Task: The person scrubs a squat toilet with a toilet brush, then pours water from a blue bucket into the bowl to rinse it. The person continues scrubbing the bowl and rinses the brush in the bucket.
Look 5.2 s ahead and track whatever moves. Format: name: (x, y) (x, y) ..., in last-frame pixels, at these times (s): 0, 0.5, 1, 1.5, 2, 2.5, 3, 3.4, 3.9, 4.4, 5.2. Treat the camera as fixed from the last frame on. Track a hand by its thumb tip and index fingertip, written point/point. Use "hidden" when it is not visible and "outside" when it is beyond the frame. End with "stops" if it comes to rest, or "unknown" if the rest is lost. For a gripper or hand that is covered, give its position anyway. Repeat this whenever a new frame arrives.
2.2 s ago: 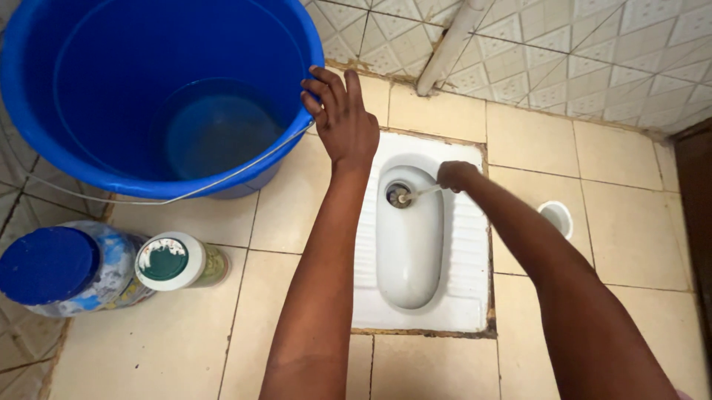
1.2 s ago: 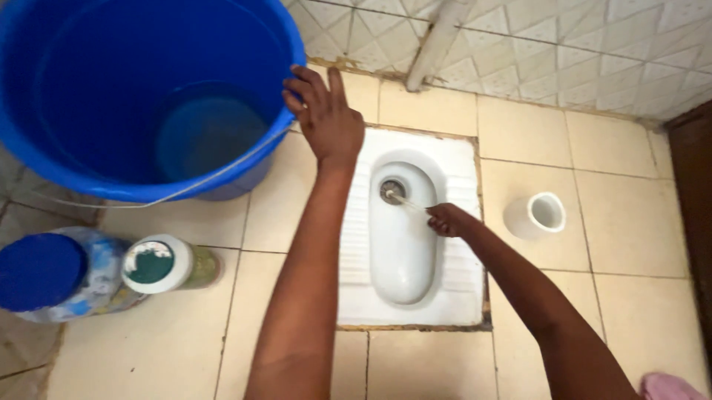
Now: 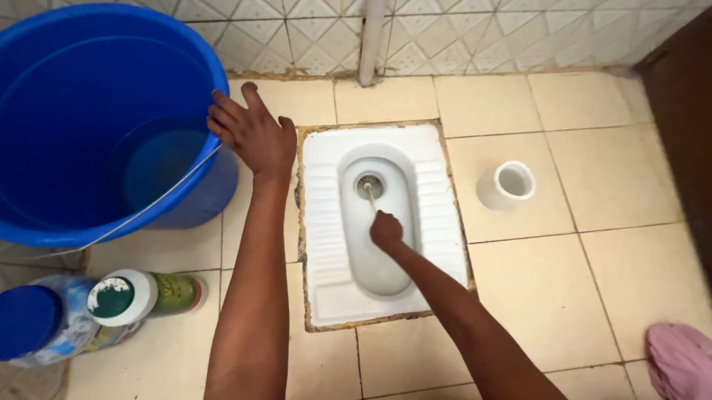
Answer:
white toilet brush: (370, 196) (376, 198) (378, 198) (372, 196) (385, 203) (384, 198) (385, 195) (379, 191) (378, 185) stops
left hand: (278, 120)/(247, 88) (283, 126)/(249, 91) (283, 126)/(249, 94) (282, 126)/(247, 90) (277, 126)/(246, 91) (281, 126)/(247, 91) (280, 127)/(249, 95) (271, 123)/(247, 95) (287, 124)/(248, 101) (287, 121)/(250, 97) (284, 125)/(256, 101)
right hand: (378, 223)/(379, 220) (378, 213)/(379, 212) (395, 218)/(394, 219) (375, 216)/(376, 214) (404, 208)/(407, 216) (408, 218)/(403, 214) (404, 202)/(413, 207) (403, 184)/(406, 185) (395, 187)/(402, 185) (405, 170)/(410, 169) (405, 184)/(408, 181)

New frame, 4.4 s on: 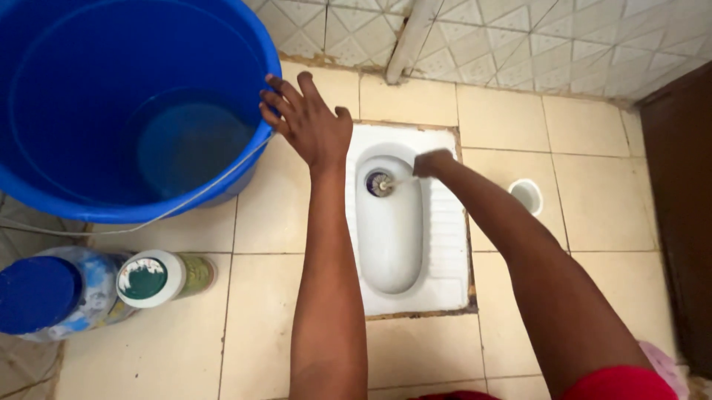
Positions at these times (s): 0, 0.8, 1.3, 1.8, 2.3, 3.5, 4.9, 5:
right hand: (418, 173)/(422, 172) (418, 186)/(421, 184) (411, 181)/(417, 190) (419, 175)/(420, 177) (391, 197)/(397, 197) (414, 191)/(422, 193) (436, 172)/(445, 180) (428, 168)/(439, 169)

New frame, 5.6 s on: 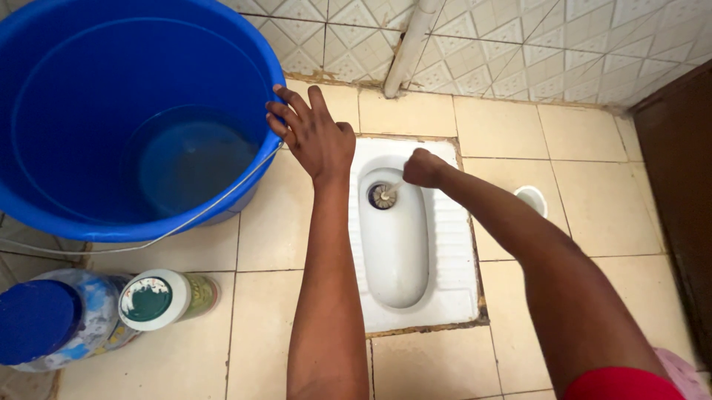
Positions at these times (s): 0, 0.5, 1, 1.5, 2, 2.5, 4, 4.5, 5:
white toilet brush: (393, 191) (394, 198) (398, 200) (384, 212) (388, 209) (395, 205) (393, 208) (381, 204) (389, 208)
right hand: (418, 172)/(422, 174) (411, 197)/(423, 203) (419, 199)/(410, 205) (405, 233)/(402, 226) (401, 231)/(400, 227) (423, 207)/(422, 208) (409, 232)/(408, 234) (384, 233)/(385, 219) (399, 223)/(396, 225)

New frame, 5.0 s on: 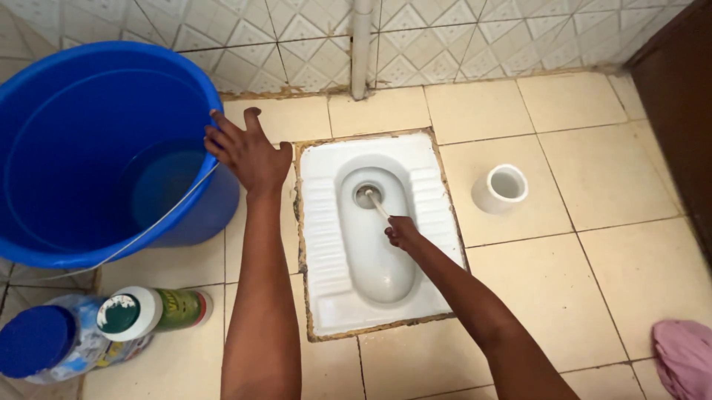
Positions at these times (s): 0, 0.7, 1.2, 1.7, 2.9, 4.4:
right hand: (388, 217)/(386, 220) (389, 232)/(387, 220) (371, 218)/(370, 215) (396, 225)/(396, 227) (389, 219)/(389, 225) (395, 221)/(396, 218)

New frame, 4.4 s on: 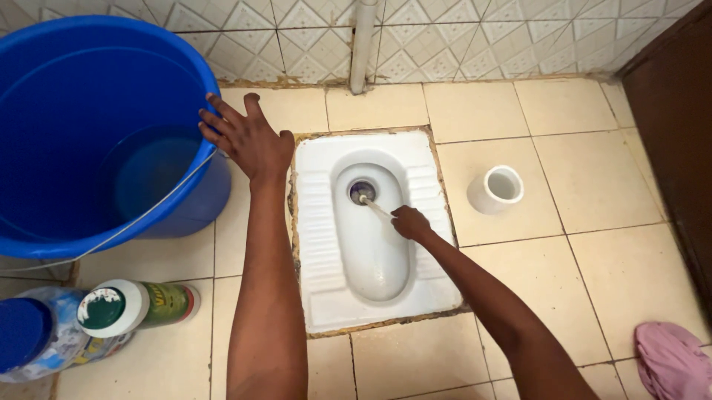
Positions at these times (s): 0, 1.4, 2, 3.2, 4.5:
right hand: (394, 216)/(394, 214) (390, 216)/(391, 219) (379, 224)/(380, 220) (392, 195)/(395, 193) (394, 206)/(397, 205)

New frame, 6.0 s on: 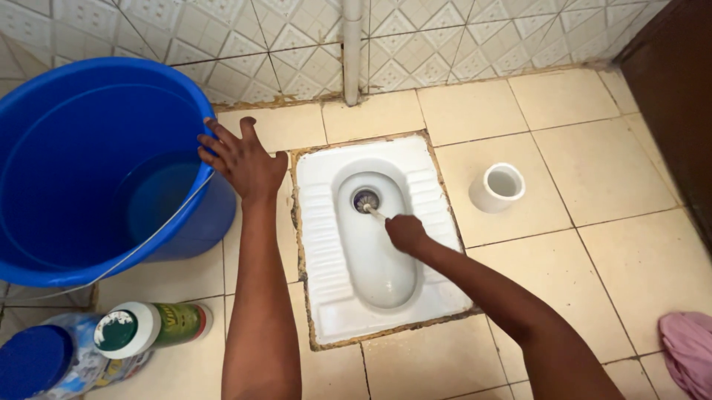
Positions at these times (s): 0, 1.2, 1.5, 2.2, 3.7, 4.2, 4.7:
white toilet brush: (374, 212) (375, 215) (381, 212) (379, 214) (385, 217) (386, 212) (395, 216)
left hand: (277, 153)/(249, 121) (353, 174)/(335, 145) (381, 186)/(362, 173) (368, 180)/(357, 175) (364, 174)/(360, 170) (360, 173)/(357, 169) (366, 172)/(362, 166)
right hand: (390, 227)/(394, 229) (388, 231)/(388, 228) (399, 222)/(400, 222) (397, 220)/(401, 227) (400, 220)/(400, 225) (417, 213)/(420, 217) (436, 230)/(431, 219)

